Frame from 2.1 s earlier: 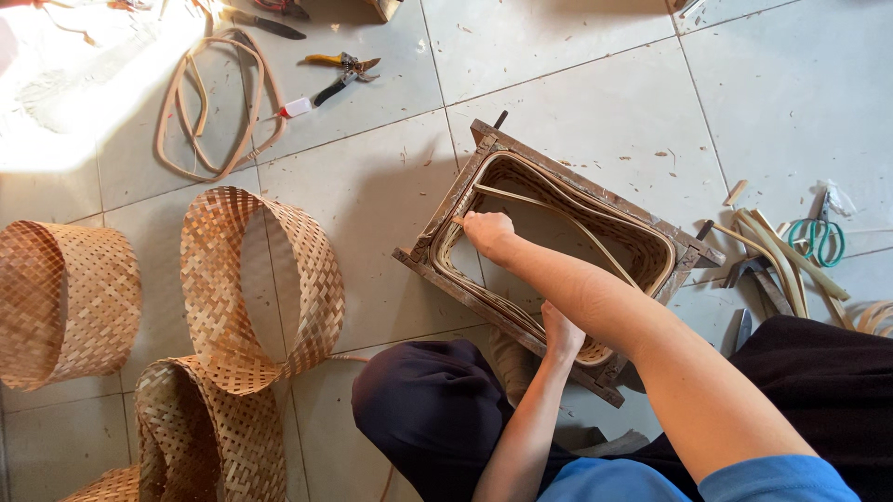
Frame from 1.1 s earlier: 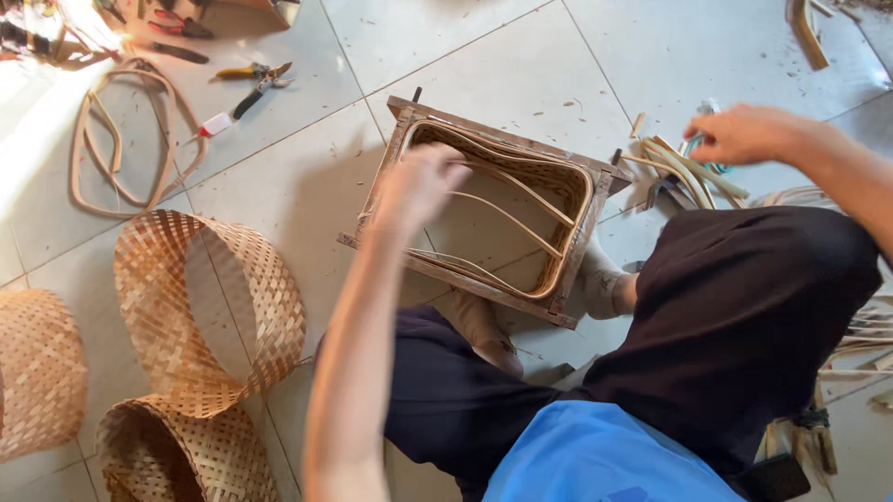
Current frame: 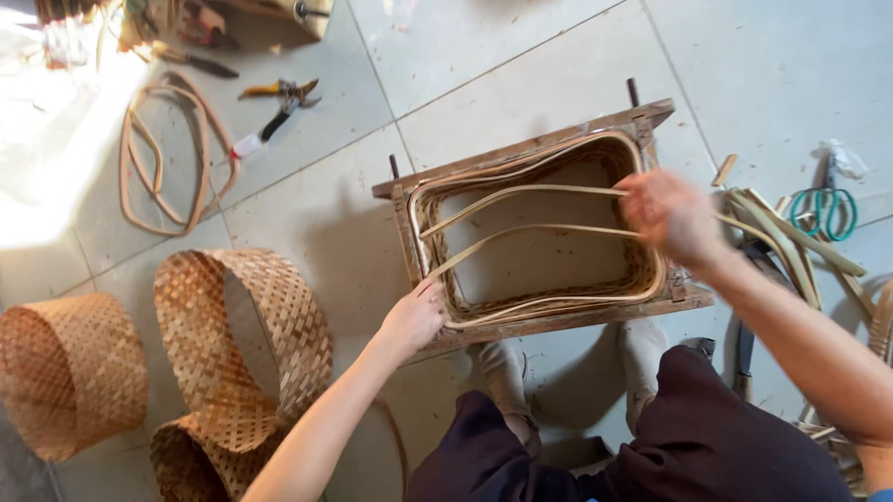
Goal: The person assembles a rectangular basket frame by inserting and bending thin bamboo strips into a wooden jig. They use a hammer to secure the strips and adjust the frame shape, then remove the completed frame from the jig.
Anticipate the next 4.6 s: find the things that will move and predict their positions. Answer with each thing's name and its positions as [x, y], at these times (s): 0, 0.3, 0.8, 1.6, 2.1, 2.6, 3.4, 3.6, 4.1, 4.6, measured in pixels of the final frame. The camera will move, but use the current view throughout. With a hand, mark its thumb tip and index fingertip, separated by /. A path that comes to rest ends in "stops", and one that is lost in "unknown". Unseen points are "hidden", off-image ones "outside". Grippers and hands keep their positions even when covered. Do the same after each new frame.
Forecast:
wooden jig holding woven basket frame: [537, 230] [535, 235] [522, 238] [526, 244] stops
hammer with wooden handle: [765, 265] [765, 265] [765, 265] [805, 320] [821, 303] [705, 203] [550, 185] [524, 188] [634, 218] [797, 308]
left hand: [438, 325]/[438, 320] [440, 321]/[437, 323] [529, 358]/[522, 307] [579, 342]/[556, 312] [576, 291]/[552, 261] [543, 180]/[523, 147] [529, 179]/[524, 174] [530, 175]/[527, 151] [533, 187]/[518, 154] [574, 343]/[560, 305]
right hand: [613, 236]/[602, 220] [527, 313]/[520, 309] [613, 263]/[590, 251] [756, 296]/[776, 275] [784, 262]/[787, 279] [644, 172]/[654, 149] [503, 187]/[482, 162] [458, 198]/[446, 174] [574, 223]/[568, 193] [688, 297]/[657, 261]

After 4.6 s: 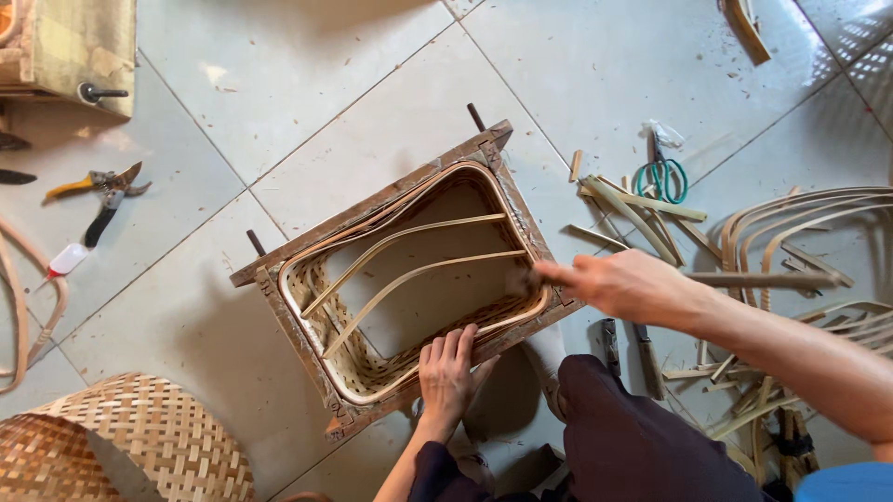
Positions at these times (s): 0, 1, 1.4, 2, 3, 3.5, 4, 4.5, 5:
hammer with wooden handle: [670, 279] [631, 309] [631, 309] [631, 309] [631, 309] [631, 309] [623, 327] [643, 293] [643, 293]
large knife with wooden handle: [646, 351] [646, 351] [646, 351] [646, 351] [646, 351] [646, 351] [646, 351] [637, 341] [646, 332]
short bamboo strip: hidden [625, 221] [526, 242] [496, 254] [628, 216] stops
right hand: [582, 287]/[547, 260] [581, 197]/[590, 198] [494, 149]/[486, 156] [462, 176]/[459, 186] [625, 278]/[633, 263] [625, 305]/[634, 302] [616, 301]/[619, 307] [614, 320]/[627, 307] [612, 312]/[595, 289]

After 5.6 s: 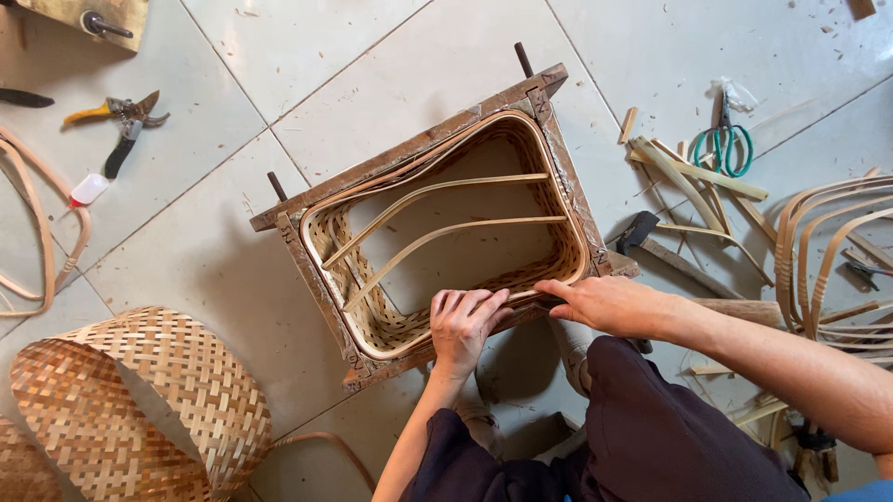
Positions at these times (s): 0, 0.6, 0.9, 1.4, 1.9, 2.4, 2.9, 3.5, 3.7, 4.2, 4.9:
large knife with wooden handle: [656, 305] [657, 287] [652, 312] [646, 316] [732, 315] [668, 339] stops
short bamboo strip: [679, 181] [679, 181] [679, 181] [679, 181] [679, 181] [679, 181] [669, 184] [583, 178] [522, 205] stops
left hand: [506, 310]/[503, 291] [507, 309]/[501, 292] [506, 308]/[499, 291] [512, 324]/[494, 292] [509, 320]/[498, 295] [509, 325]/[496, 300] [515, 326]/[498, 302] [514, 324]/[500, 299] [513, 323]/[498, 298] [460, 217]/[449, 197] [506, 323]/[502, 294]
right hand: [550, 314]/[538, 285] [545, 310]/[538, 288] [553, 328]/[531, 284] [549, 328]/[525, 289] [632, 302]/[619, 263] [622, 276]/[609, 262] [633, 160]/[644, 147] [561, 89]/[551, 98] [488, 125]/[489, 137] [484, 143]/[491, 149] [488, 132]/[490, 144]

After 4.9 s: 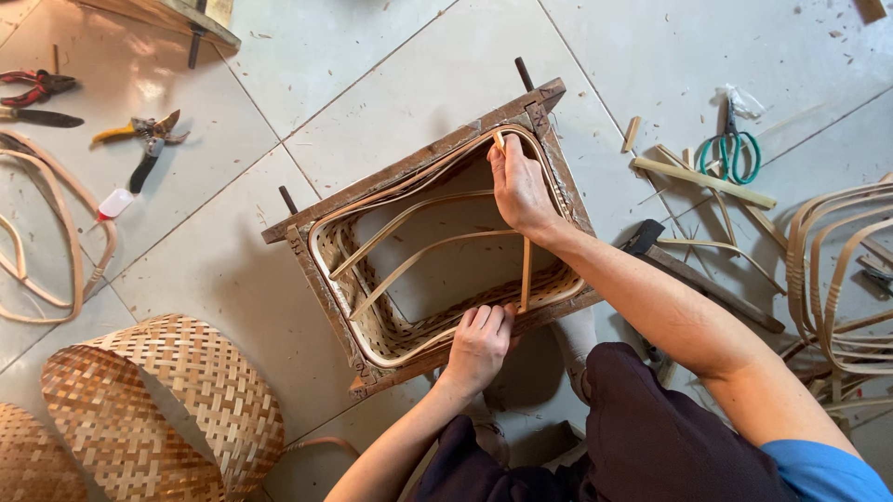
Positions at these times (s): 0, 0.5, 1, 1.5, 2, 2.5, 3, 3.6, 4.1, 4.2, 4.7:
short bamboo strip: [525, 223] [526, 226] [522, 224] [522, 225] [519, 227] [504, 241] stops
left hand: [511, 335]/[508, 306] [452, 198]/[451, 177] [441, 174]/[448, 157] [445, 168]/[448, 156] [446, 168]/[447, 158] [477, 316]/[461, 296] [495, 349]/[470, 326] [495, 345]/[474, 326] [425, 213]/[412, 196] [413, 200]/[406, 186] [406, 190]/[403, 188]
right hand: [496, 148]/[498, 159] [489, 164]/[498, 165] [497, 176]/[497, 161] [493, 179]/[491, 168] [484, 179]/[486, 169] [579, 177]/[587, 165] [680, 213]/[679, 203] [449, 174]/[452, 180] [451, 188]/[462, 191] [453, 190]/[462, 190] [452, 200]/[454, 196]

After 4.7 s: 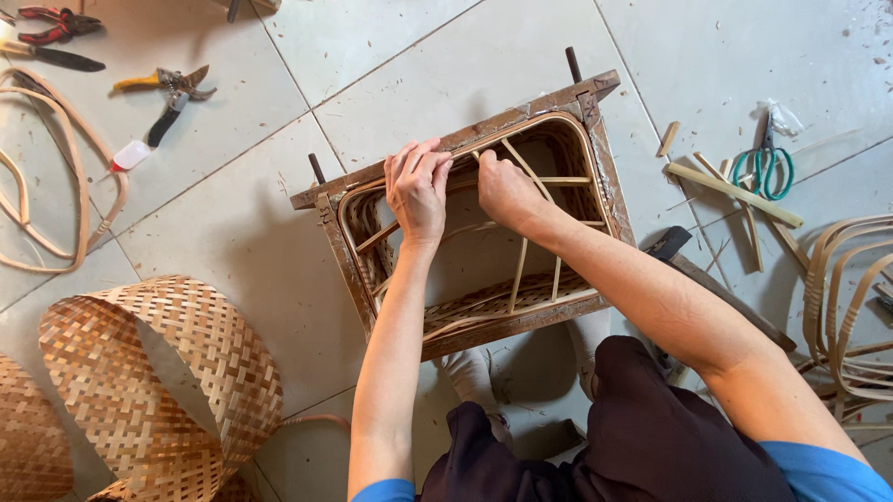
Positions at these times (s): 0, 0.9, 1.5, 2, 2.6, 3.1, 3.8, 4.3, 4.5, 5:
short bamboo strip: [734, 194] [734, 194] [734, 194] [734, 194] [734, 194] [750, 201] [524, 237] [507, 248] stops
left hand: [447, 161]/[445, 159] [413, 191]/[409, 179] [405, 186]/[404, 179] [472, 348]/[457, 317] [484, 369]/[476, 337] [522, 354]/[504, 329] [528, 351]/[509, 331] [510, 304]/[485, 291] [451, 212]/[437, 196] [441, 193]/[437, 189]
right hand: [489, 178]/[491, 174] [440, 172]/[424, 138] [436, 176]/[424, 142] [486, 338]/[473, 318] [617, 216]/[613, 202] [690, 187]/[701, 176] [510, 161]/[504, 163] [475, 187]/[484, 194] [480, 198]/[487, 197] [483, 207]/[484, 198]

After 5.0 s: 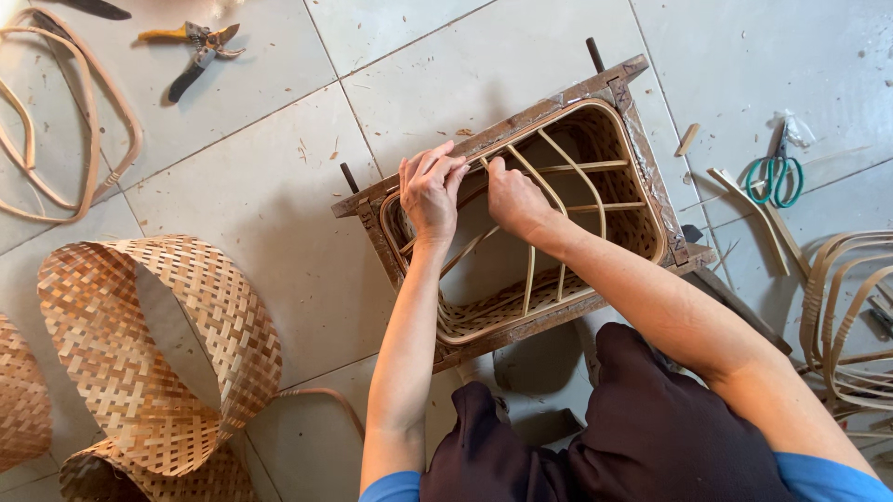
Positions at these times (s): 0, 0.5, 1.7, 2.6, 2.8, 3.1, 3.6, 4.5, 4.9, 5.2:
short bamboo strip: [760, 213] [760, 213] [760, 213] [760, 213] [763, 209] [766, 202] [486, 251] [497, 252] stops
left hand: [464, 166]/[460, 161] [458, 176]/[458, 167] [423, 185]/[422, 179] [442, 184]/[440, 179] [444, 184]/[441, 179] [443, 187]/[440, 183] [443, 186]/[439, 183] [443, 182]/[440, 177] stops
right hand: [500, 187]/[503, 178] [490, 191]/[495, 186] [444, 168]/[434, 144] [741, 154]/[748, 158] [713, 189]/[724, 169] [731, 141]/[746, 144] [469, 170]/[466, 173] [470, 201]/[473, 197] stops

